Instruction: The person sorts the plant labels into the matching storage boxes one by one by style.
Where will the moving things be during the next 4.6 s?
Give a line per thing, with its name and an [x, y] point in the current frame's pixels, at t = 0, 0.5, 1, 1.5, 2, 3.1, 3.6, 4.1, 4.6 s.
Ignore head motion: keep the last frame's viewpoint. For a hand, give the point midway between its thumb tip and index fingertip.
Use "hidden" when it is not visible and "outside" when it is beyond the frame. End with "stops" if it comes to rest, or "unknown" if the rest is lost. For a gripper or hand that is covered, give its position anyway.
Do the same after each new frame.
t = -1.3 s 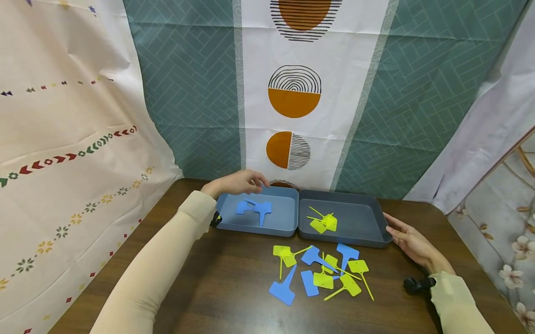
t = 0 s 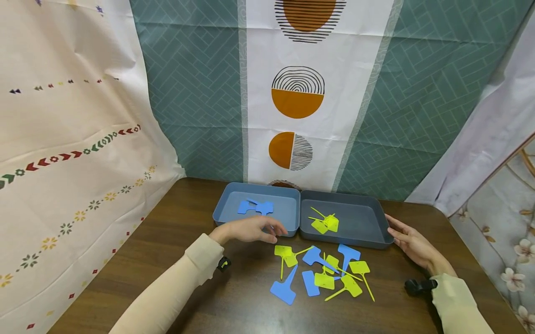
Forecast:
yellow T-shaped plant label: [283, 252] [283, 252] [283, 251] [283, 252] [280, 255] [278, 246] [283, 239] [287, 238] [299, 223]
left hand: [279, 239] [282, 250] [286, 256] [288, 260] [285, 259] [281, 243] [285, 236] [288, 234] [301, 220]

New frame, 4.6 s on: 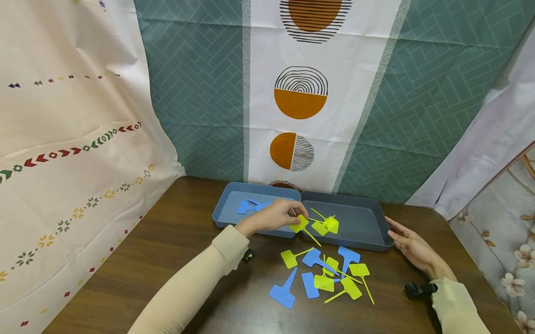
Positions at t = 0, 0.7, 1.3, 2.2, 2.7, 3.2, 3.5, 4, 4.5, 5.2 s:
yellow T-shaped plant label: [300, 225] [315, 207] [320, 202] [323, 224] stops
left hand: [302, 222] [317, 203] [324, 197] [329, 198] [334, 197] [328, 198] [318, 203] [305, 223] [299, 242] [294, 258]

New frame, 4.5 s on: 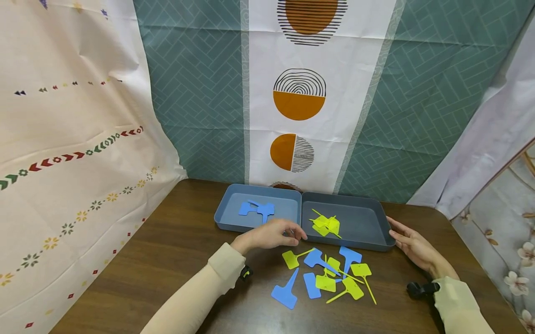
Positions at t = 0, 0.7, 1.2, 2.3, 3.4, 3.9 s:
yellow T-shaped plant label: [292, 260] [292, 260] [292, 260] [293, 255] [299, 240] [303, 230]
left hand: [299, 242] [295, 258] [295, 264] [295, 258] [300, 238] [304, 227]

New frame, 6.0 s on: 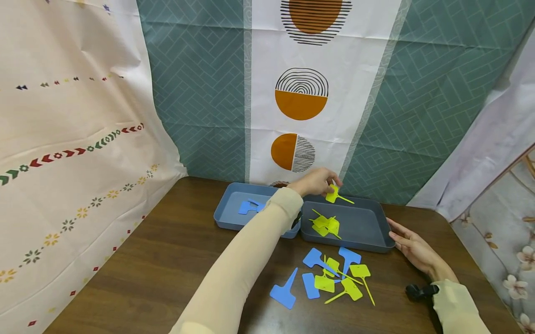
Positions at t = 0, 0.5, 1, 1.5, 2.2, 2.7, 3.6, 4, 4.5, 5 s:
yellow T-shaped plant label: [334, 195] [330, 223] stops
blue T-shaped plant label: [284, 293] [284, 293] [284, 293] [284, 293] [284, 293] [284, 293] [286, 294] [286, 289] [290, 280] [292, 276]
left hand: [336, 190] [329, 190] [327, 192] [319, 199] [303, 224] [297, 251] [295, 288] [296, 279] [298, 267] [297, 264]

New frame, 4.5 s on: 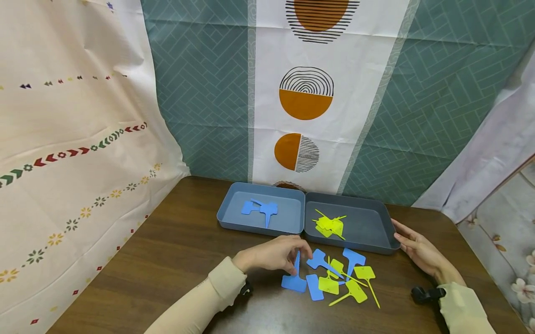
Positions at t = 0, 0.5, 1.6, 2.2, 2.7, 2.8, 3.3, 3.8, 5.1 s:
blue T-shaped plant label: [294, 281] [296, 277] [285, 239] [277, 230] [268, 211] [268, 207] [264, 196] [260, 198] [255, 210]
left hand: [302, 268] [301, 265] [287, 224] [276, 211] [271, 192] [271, 188] [271, 178] [268, 182] [270, 184]

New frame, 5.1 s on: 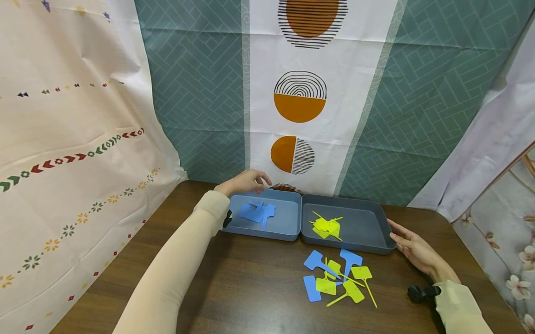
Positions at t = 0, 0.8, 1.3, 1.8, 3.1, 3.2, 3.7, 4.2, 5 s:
blue T-shaped plant label: [315, 261] [315, 261] [315, 261] [315, 261] [315, 261] [316, 260] [315, 262] [310, 264] [307, 248]
left hand: [266, 186] [280, 194] [297, 210] [310, 222] [320, 264] [319, 266] [317, 267] [315, 266] [311, 240]

